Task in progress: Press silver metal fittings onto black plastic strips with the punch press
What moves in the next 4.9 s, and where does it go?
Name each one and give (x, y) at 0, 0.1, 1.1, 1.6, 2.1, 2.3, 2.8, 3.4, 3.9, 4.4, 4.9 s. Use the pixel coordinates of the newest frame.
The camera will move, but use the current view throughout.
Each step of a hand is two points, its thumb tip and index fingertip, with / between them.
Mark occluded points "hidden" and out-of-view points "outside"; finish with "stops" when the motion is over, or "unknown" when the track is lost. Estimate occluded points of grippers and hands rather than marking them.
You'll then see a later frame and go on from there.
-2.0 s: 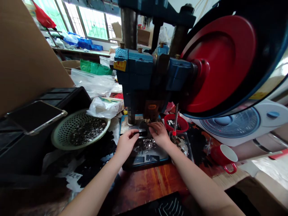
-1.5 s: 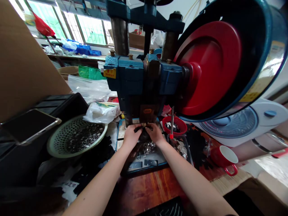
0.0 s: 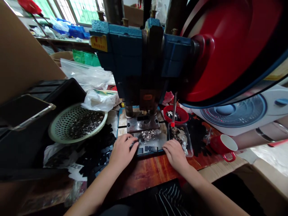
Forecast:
black plastic strip: (134, 143) (137, 138) (135, 127) (137, 119) (138, 116) (137, 117) (137, 117) (138, 117) (123, 129) (114, 150) hidden
left hand: (136, 143)/(137, 140) (140, 138)/(138, 136) (131, 128)/(133, 126) (136, 119)/(137, 117) (139, 115)/(140, 116) (139, 116)/(139, 116) (139, 116)/(141, 115) (139, 116)/(141, 114) (126, 129)/(127, 126) (120, 148)/(120, 145) (134, 153)/(134, 150)
right hand: (165, 148)/(162, 149) (165, 147)/(162, 149) (143, 122)/(142, 119) (143, 122)/(142, 118) (146, 121)/(144, 118) (145, 122)/(143, 118) (143, 123)/(143, 118) (145, 121)/(143, 118) (174, 125)/(167, 125) (155, 118)/(154, 119) (168, 116)/(166, 115)

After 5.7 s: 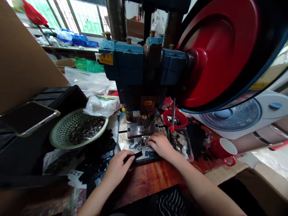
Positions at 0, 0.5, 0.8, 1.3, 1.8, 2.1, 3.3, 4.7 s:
black plastic strip: (134, 156) (135, 156) (130, 149) (135, 144) (139, 148) (140, 147) (123, 133) (132, 144)
left hand: (133, 156)/(134, 157) (133, 156)/(134, 157) (129, 150)/(129, 150) (132, 148)/(133, 140) (135, 154)/(137, 138) (137, 152)/(137, 138) (127, 130)/(128, 129) (133, 141)/(133, 138)
right hand: (148, 142)/(147, 143) (147, 134)/(147, 135) (146, 124)/(143, 124) (149, 131)/(144, 129) (149, 149)/(143, 150) (149, 149)/(144, 149) (159, 132)/(156, 131) (161, 146)/(158, 147)

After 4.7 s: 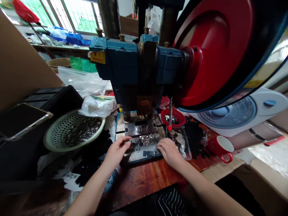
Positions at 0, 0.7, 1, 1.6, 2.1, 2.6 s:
black plastic strip: (129, 145) (134, 132) (136, 122) stops
left hand: (131, 142)/(131, 139) (132, 132)/(131, 131) (136, 124)/(136, 122) (137, 121)/(138, 121) stops
right hand: (159, 146)/(156, 147) (142, 125)/(139, 124) (144, 123)/(141, 120) (142, 127)/(141, 123) stops

